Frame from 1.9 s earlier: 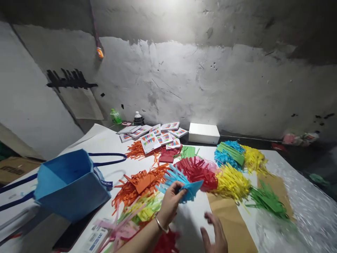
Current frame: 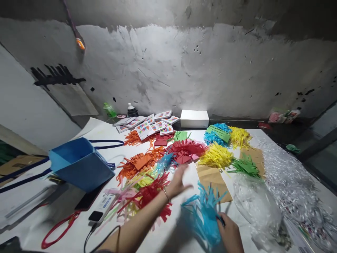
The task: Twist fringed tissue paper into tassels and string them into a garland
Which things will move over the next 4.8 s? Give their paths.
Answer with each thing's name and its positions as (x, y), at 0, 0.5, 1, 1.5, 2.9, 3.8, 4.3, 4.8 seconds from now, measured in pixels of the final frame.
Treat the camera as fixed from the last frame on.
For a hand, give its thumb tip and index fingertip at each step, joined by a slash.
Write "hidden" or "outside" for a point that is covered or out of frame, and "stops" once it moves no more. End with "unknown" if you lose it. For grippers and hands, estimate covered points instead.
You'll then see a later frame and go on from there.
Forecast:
blue fringed tissue tassel: (206, 213) (201, 217) (206, 232) (223, 219) (197, 218) (203, 218) stops
left hand: (192, 186)/(190, 168) (196, 207)/(199, 199) (209, 208)/(204, 218) (226, 229)/(230, 235) (200, 233)/(206, 229) (202, 243)/(202, 232) (203, 236)/(203, 235) (202, 232)/(203, 234)
right hand: (218, 219)/(214, 217) (222, 221)/(211, 211) (232, 226)/(221, 218) (239, 214)/(230, 209) (212, 210)/(214, 201) (219, 237)/(214, 230) (214, 229)/(213, 233) (214, 232)/(214, 235)

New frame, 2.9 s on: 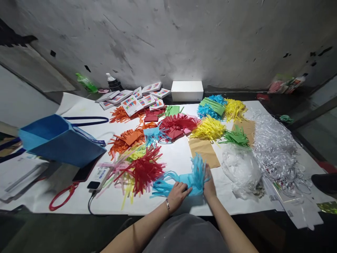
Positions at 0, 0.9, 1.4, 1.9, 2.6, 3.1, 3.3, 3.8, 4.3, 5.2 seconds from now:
left hand: (187, 192)/(193, 189) (189, 199)/(190, 192) (190, 194)/(190, 194) (189, 192)/(191, 193) (189, 191)/(190, 194) (189, 195)/(190, 197) (188, 193)/(189, 194) (186, 182)/(186, 183) (184, 176)/(183, 180) (184, 184)/(185, 185)
right hand: (199, 176)/(202, 169) (204, 194)/(200, 190) (200, 189)/(199, 192) (200, 191)/(200, 193) (192, 195)/(194, 193) (198, 192)/(196, 196) (198, 192)/(194, 194) (198, 179)/(199, 183) (198, 179)/(197, 176) (198, 183)/(197, 184)

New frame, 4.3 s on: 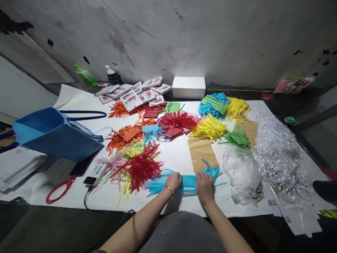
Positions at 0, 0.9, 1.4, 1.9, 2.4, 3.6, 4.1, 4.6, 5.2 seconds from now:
blue fringed tissue tassel: (189, 183) (188, 182) (186, 182) (187, 180) (187, 182) (186, 181) (189, 180) (186, 179) (223, 176)
left hand: (181, 176)/(180, 179) (181, 184)/(182, 185) (182, 179)/(180, 180) (183, 182)/(185, 182) (181, 184)/(181, 185) (182, 182)/(182, 183) (184, 182)/(184, 185) (184, 185)/(186, 186) (198, 178)/(201, 174)
right hand: (196, 179)/(194, 176) (195, 184)/(194, 185) (190, 184)/(190, 185) (188, 183)/(188, 184) (194, 182)/(192, 183) (193, 182)/(191, 183) (195, 178)/(194, 179) (187, 179)/(187, 182) (249, 187)/(241, 181)

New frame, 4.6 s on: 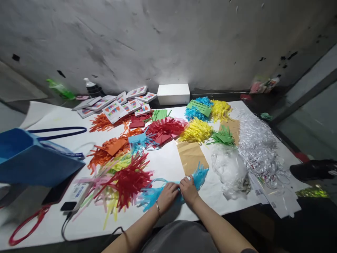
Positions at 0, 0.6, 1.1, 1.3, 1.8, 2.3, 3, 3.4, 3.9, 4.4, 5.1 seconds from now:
blue fringed tissue tassel: (179, 186) (210, 175) (216, 194) (215, 191) (216, 198) (219, 202) (213, 186) (194, 197) (189, 204) (188, 209) (170, 216)
left hand: (177, 192)/(179, 193) (187, 181)/(191, 177) (223, 191)/(219, 194) (222, 186)/(216, 188) (225, 187)/(220, 192) (226, 171)/(229, 172) (210, 179)/(208, 177) (191, 196)/(190, 194) (185, 200)/(187, 197) (180, 202)/(184, 200) (159, 214)/(166, 207)
right hand: (179, 185)/(179, 188) (234, 182)/(227, 177) (227, 190)/(222, 188) (221, 189)/(218, 183) (225, 192)/(220, 201) (230, 201)/(226, 210) (213, 183)/(209, 187) (194, 198)/(194, 207) (188, 201)/(187, 206) (187, 202)/(185, 207) (172, 211)/(170, 215)

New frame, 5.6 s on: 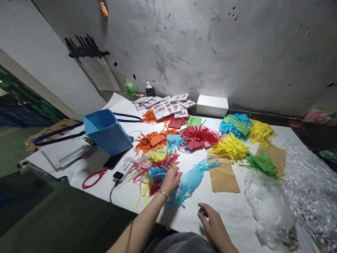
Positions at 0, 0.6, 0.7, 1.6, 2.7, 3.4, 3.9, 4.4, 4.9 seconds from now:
blue fringed tissue tassel: (191, 181) (203, 198) (202, 200) (205, 199) (204, 202) (201, 198) (201, 201) (205, 202) (204, 202)
left hand: (178, 172)/(178, 168) (200, 213)/(202, 212) (199, 215)/(201, 213) (201, 192)/(198, 195) (199, 204)/(203, 202) (199, 197)/(199, 191) (198, 199)/(198, 202) (199, 195)/(199, 196) (204, 201)/(204, 203)
right hand: (200, 213)/(197, 206) (210, 212)/(203, 206) (209, 216)/(204, 210) (216, 194)/(214, 195) (213, 205)/(211, 205) (208, 201)/(207, 202) (209, 205)/(206, 203) (218, 204)/(216, 205) (209, 203)/(207, 204)

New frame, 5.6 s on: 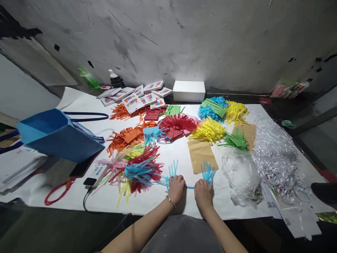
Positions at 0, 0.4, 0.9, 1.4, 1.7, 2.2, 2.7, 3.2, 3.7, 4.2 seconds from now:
blue fringed tissue tassel: (190, 188) (189, 187) (194, 191) (218, 195) (230, 200) (238, 206) (240, 199) (200, 198) (182, 212) (181, 211)
left hand: (184, 184)/(185, 186) (187, 186)/(188, 189) (199, 188)/(195, 190) (221, 184)/(217, 188) (239, 187)/(234, 190) (236, 171)/(238, 173) (239, 178)/(234, 177) (197, 193)/(195, 191) (184, 200)/(182, 199) (184, 199)/(182, 198)
right hand: (197, 185)/(195, 187) (192, 189)/(191, 189) (200, 186)/(195, 184) (220, 190)/(219, 181) (236, 192)/(229, 191) (246, 197)/(239, 199) (245, 185)/(237, 187) (198, 194)/(195, 201) (184, 200)/(180, 204) (183, 196)/(183, 204)

